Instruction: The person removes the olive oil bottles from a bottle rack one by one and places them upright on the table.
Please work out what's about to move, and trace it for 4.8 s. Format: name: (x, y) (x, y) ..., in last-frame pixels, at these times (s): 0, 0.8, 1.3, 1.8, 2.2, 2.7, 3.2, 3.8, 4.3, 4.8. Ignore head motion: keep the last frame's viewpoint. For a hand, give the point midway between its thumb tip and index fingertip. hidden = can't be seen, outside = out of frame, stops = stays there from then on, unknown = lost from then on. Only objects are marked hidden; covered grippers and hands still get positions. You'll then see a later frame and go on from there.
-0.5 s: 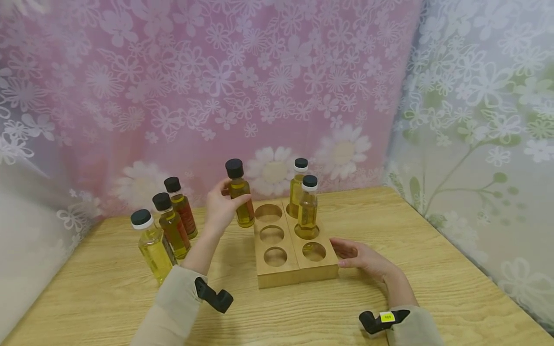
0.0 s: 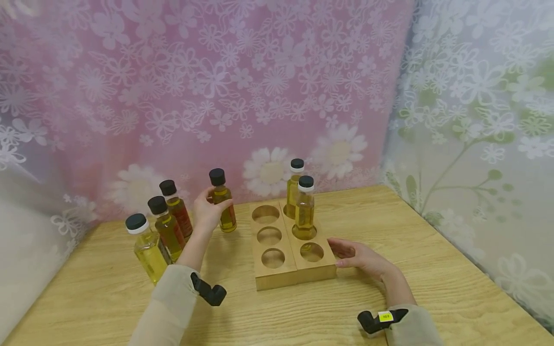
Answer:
olive oil bottle with black cap and red label: (223, 203) (214, 206) stops
left hand: (231, 192) (222, 195) (219, 197) (213, 195) (232, 186) (267, 182) (294, 189) (311, 201) stops

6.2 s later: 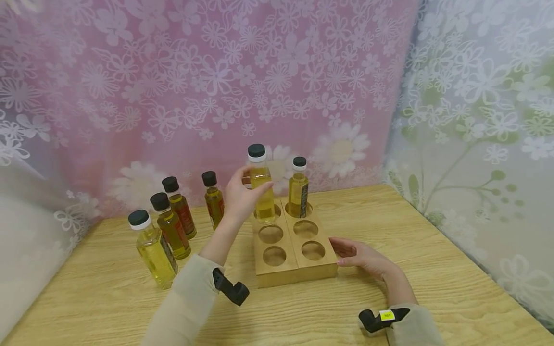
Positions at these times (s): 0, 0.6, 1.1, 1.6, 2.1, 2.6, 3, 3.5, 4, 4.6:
light olive oil bottle with white neck ring: (261, 185) (231, 196) (218, 207) (213, 216) stops
left hand: (270, 174) (238, 183) (225, 194) (219, 201) (216, 203) (211, 200) (219, 194) (246, 184) (273, 177) (294, 178)

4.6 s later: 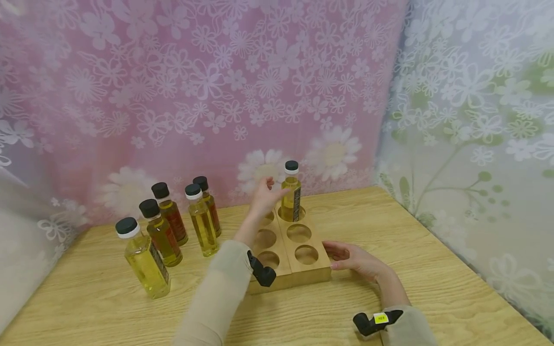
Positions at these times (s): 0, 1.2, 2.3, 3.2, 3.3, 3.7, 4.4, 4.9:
light olive oil bottle with white neck ring: (291, 194) (291, 195) (291, 184) (256, 194) (252, 197) (232, 209) (202, 233) (193, 242)
left hand: (287, 182) (303, 185) (301, 169) (266, 181) (262, 183) (242, 195) (210, 219) (199, 227)

